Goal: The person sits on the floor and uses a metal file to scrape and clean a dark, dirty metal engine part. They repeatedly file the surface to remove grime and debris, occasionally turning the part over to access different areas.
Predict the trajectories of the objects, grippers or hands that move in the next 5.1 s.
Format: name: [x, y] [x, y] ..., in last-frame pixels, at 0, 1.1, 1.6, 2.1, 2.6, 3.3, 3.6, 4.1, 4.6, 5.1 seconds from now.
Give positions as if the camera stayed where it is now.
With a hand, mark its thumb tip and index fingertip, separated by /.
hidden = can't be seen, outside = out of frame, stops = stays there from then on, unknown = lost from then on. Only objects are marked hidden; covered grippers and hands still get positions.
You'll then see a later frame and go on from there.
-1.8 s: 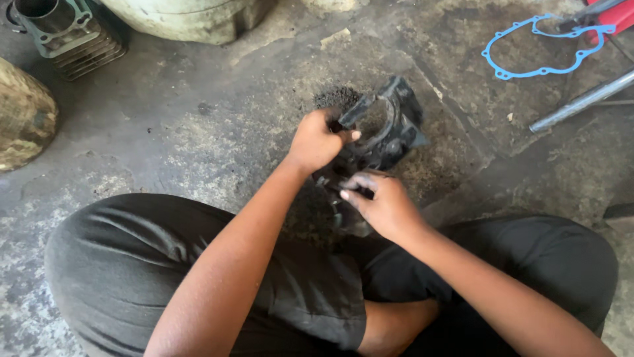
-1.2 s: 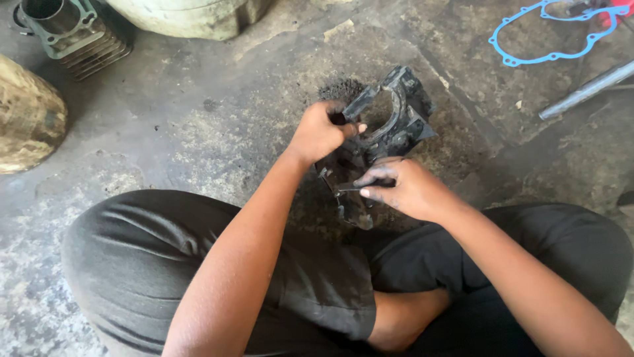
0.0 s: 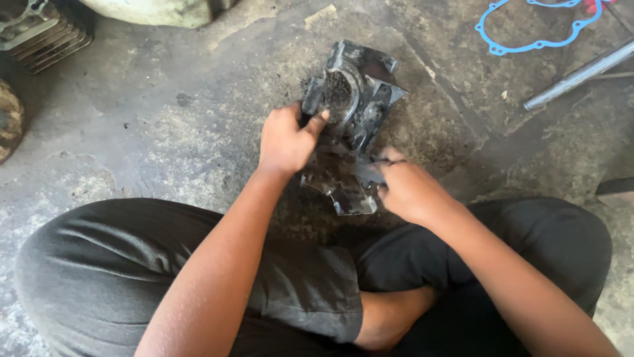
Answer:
dark metal engine part: [349, 133] [352, 129] [338, 132] [310, 115] [288, 125] [310, 128] [305, 129] stops
flat metal file with black handle: [371, 173] [348, 175] [423, 143] [404, 136] [376, 156] [372, 150] [370, 155] [380, 142] [368, 150] [361, 154]
left hand: [326, 114]/[308, 122] [330, 115]/[311, 120] [308, 109]/[292, 89] [272, 66]/[252, 71] [234, 73]/[233, 69] [257, 73]/[255, 76] [261, 73]/[261, 78] [258, 74]/[265, 76] [266, 77]/[273, 73] [265, 77]/[273, 72]
right hand: [379, 189]/[375, 173] [363, 192]/[346, 174] [436, 152]/[425, 132] [412, 150]/[395, 133] [378, 169]/[371, 151] [370, 157]/[367, 140] [368, 158]/[364, 142] [377, 154]/[370, 138] [366, 157]/[363, 144] [364, 157]/[366, 145]

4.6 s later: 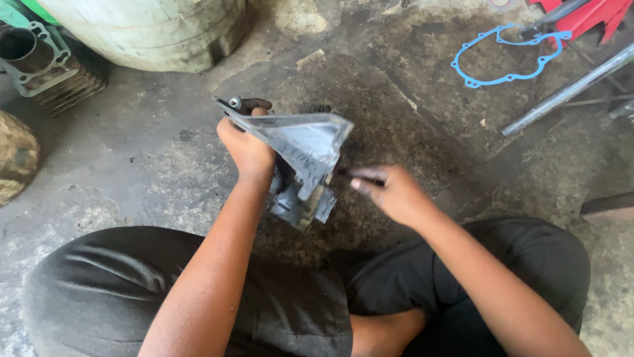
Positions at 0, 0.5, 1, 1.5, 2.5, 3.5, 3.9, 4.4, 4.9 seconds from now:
dark metal engine part: [299, 161] [296, 161] [296, 160] [267, 157] [271, 176] [325, 153] [321, 152] [269, 98] [280, 101]
flat metal file with black handle: [355, 177] [348, 180] [361, 174] [408, 130] [358, 194] [430, 140] [439, 129] [423, 140] [343, 178]
left hand: [260, 113]/[266, 109] [259, 112]/[266, 108] [257, 111]/[262, 108] [213, 105]/[229, 96] [265, 113]/[279, 115] [291, 116]/[275, 100] [287, 122]/[273, 106] [227, 100]/[239, 109] [235, 97]/[239, 104]
right hand: [352, 183]/[350, 171] [350, 183]/[352, 172] [360, 180]/[357, 168] [408, 145]/[404, 131] [360, 208]/[366, 197] [426, 147]/[434, 135] [436, 135]/[443, 128] [420, 151]/[426, 141] [349, 199]/[349, 186]

